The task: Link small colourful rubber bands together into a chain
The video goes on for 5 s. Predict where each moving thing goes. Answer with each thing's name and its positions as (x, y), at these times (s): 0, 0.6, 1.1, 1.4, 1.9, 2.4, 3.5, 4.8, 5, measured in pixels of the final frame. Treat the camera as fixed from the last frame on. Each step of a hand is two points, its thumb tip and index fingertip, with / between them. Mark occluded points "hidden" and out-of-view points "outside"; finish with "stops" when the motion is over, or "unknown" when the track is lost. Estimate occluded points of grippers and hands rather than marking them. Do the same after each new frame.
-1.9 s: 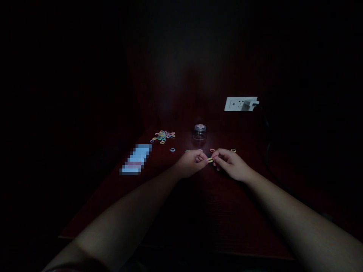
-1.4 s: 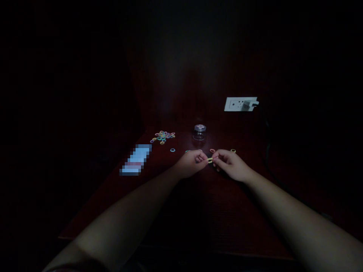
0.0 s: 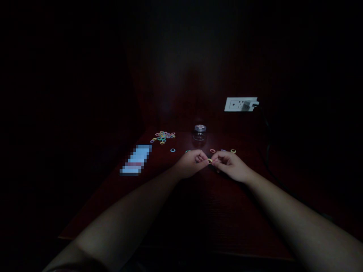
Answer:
right hand: (211, 163)/(213, 165) (211, 165)/(217, 166) (211, 163)/(215, 165) (212, 164)/(212, 158) (211, 162)/(210, 161) (210, 162)/(212, 162) stops

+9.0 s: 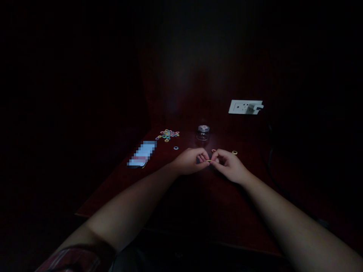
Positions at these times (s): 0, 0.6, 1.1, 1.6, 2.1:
left hand: (209, 164)/(208, 162) (207, 161)/(206, 160) (208, 160)/(206, 159) (210, 158)/(206, 157) (206, 157)/(205, 156)
right hand: (210, 162)/(213, 163) (210, 161)/(211, 163) (211, 159)/(211, 161) (209, 161)/(209, 156) (209, 161)/(208, 156)

